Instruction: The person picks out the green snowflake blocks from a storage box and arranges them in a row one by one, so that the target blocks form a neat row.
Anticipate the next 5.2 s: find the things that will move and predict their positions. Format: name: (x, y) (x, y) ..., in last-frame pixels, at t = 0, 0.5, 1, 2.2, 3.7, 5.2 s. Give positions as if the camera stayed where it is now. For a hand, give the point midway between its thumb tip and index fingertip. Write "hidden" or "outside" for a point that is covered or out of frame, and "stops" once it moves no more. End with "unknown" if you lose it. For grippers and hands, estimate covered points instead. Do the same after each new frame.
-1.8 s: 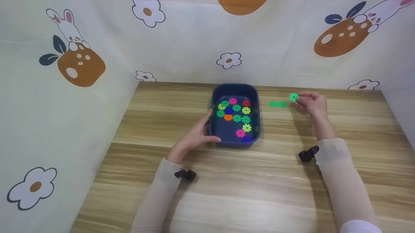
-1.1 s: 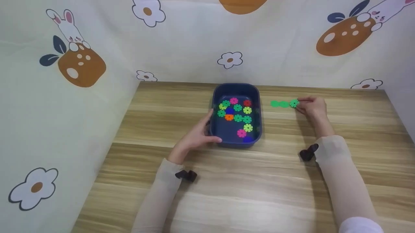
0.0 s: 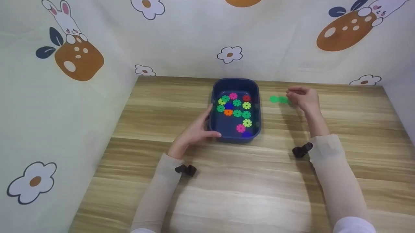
green snowflake block: (220, 108) (220, 108) (220, 108) (220, 108) (222, 124) (220, 118)
right hand: (285, 93) (271, 90) (255, 91) (225, 99) (219, 125) (215, 117)

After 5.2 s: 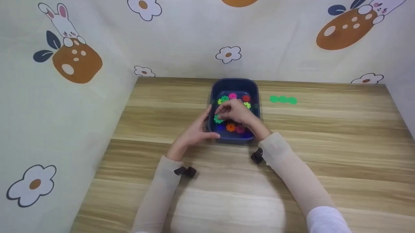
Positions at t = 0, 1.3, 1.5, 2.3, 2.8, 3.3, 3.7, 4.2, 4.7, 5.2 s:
green snowflake block: (219, 118) (246, 93) (253, 91) (282, 84) (298, 86) (303, 92) (303, 97) (302, 99) stops
right hand: (214, 118) (243, 92) (252, 89) (282, 83) (299, 86) (304, 93) (303, 98) (302, 100) (303, 98) (299, 92)

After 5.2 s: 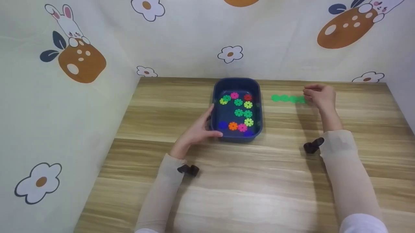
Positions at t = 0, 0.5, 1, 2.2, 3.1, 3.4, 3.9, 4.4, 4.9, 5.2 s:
green snowflake block: (227, 98) (227, 98) (227, 98) (227, 98) (227, 98) (225, 100) (223, 110) (221, 113) (219, 108) (220, 102)
right hand: (301, 91) (291, 86) (276, 84) (238, 89) (226, 95) (224, 100) (222, 112) (219, 113) (217, 107) (219, 102)

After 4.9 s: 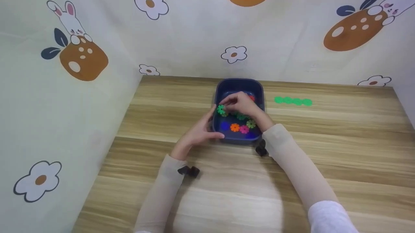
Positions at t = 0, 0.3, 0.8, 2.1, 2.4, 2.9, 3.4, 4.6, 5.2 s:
green snowflake block: (221, 109) (222, 103) (230, 96) (271, 83) (285, 83) (308, 87) (318, 97) (316, 104) (316, 104)
right hand: (220, 108) (221, 102) (229, 95) (270, 82) (285, 82) (308, 88) (318, 97) (318, 101) (314, 97)

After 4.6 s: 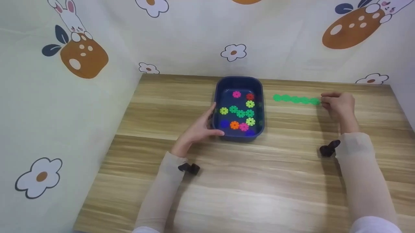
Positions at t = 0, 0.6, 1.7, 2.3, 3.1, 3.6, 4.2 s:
right hand: (317, 98) (312, 95) (276, 88) (258, 89) (235, 97) (229, 102) (229, 111)

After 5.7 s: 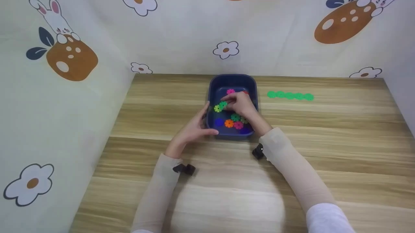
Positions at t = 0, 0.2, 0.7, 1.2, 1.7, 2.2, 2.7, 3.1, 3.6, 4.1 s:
green snowflake block: (223, 105) (223, 102) (226, 94) (241, 84) (259, 79) (280, 78) (302, 81) (315, 85) (321, 92) (319, 96)
right hand: (220, 106) (221, 103) (225, 94) (240, 84) (259, 78) (279, 77) (301, 80) (315, 86) (319, 93) (318, 95)

